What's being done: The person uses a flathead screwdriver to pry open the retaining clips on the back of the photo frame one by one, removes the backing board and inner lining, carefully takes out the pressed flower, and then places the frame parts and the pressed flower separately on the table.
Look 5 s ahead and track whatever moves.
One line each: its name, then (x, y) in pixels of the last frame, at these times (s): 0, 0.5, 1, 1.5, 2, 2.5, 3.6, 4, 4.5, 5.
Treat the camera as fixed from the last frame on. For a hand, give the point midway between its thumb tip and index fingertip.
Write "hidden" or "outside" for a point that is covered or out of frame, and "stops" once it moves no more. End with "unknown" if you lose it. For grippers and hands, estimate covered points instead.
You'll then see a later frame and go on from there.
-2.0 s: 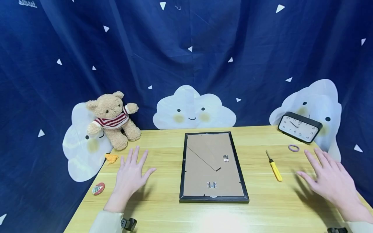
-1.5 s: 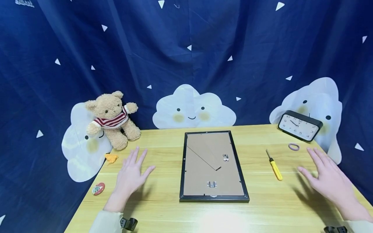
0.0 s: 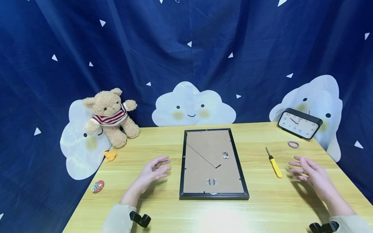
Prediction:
yellow-handled screwdriver: (273, 163) (273, 163) (273, 163) (270, 162) (267, 166) (265, 164) (241, 159) (230, 161) (217, 161) (208, 166)
left hand: (165, 164) (174, 169) (179, 171) (181, 173) stops
right hand: (298, 161) (286, 164) (278, 167) (274, 171) (276, 174) (275, 171) (252, 164) (240, 162) (225, 163) (215, 168)

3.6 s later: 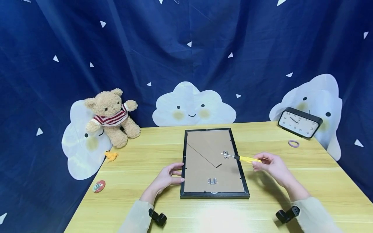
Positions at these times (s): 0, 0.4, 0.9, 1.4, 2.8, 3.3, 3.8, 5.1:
yellow-handled screwdriver: (241, 158) (230, 160) (217, 160) (208, 166) (203, 163) (202, 163) (203, 166) (198, 161)
right hand: (253, 163) (240, 162) (226, 163) (216, 167) (210, 163) (208, 162) (210, 165) (202, 158)

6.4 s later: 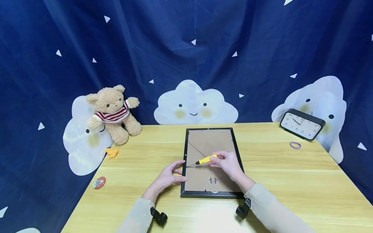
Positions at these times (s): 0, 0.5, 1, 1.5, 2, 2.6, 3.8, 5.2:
yellow-handled screwdriver: (202, 162) (199, 159) (197, 158) (195, 158) (193, 156) (190, 156) (199, 159) (192, 157)
right hand: (210, 157) (205, 155) (200, 153) (196, 151) (192, 151) (189, 151) (206, 153) (191, 151)

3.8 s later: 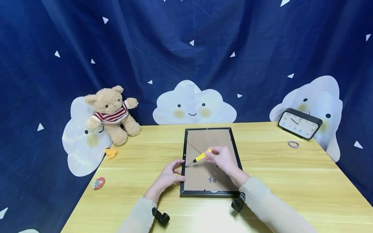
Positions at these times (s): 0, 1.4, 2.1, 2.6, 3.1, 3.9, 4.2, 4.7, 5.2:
yellow-handled screwdriver: (198, 159) (191, 157) (202, 155) (216, 153) (231, 154) (236, 154) stops
right hand: (205, 153) (190, 151) (207, 148) (224, 146) (240, 150) (248, 151) unknown

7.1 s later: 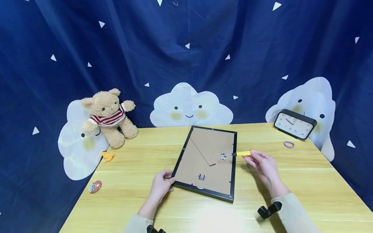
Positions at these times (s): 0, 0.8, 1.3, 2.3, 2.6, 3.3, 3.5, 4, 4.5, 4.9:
black photo frame with brown backing: (208, 161) (210, 163) (211, 160) (211, 162) (211, 162) (211, 162) (212, 162) (215, 168) (220, 171) (222, 173)
yellow-handled screwdriver: (238, 154) (242, 153) (240, 152) (221, 158) (214, 159) (207, 161) (205, 161) (200, 163) (197, 163) (199, 160)
left hand: (173, 177) (171, 169) (169, 162) (173, 169) (173, 168) (172, 165) (171, 163) (172, 159) (175, 157) (177, 156)
right hand: (250, 151) (255, 150) (254, 150) (233, 153) (224, 153) (217, 155) (214, 155) (209, 157) (206, 155) (208, 154)

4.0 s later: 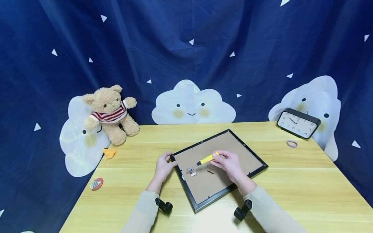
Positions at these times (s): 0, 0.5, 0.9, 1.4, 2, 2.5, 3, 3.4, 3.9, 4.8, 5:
black photo frame with brown backing: (217, 166) (223, 170) (225, 171) stops
yellow-handled screwdriver: (203, 162) (200, 161) (201, 159) (201, 160) (201, 160) (199, 160) (201, 159) (200, 160) (196, 158) (197, 158) (194, 158)
left hand: (174, 158) (178, 155) (180, 154) (182, 154) (183, 166) stops
right hand: (212, 155) (209, 154) (211, 152) (210, 155) (210, 156) (208, 155) (209, 155) (208, 155) (199, 154) (203, 155) (197, 155)

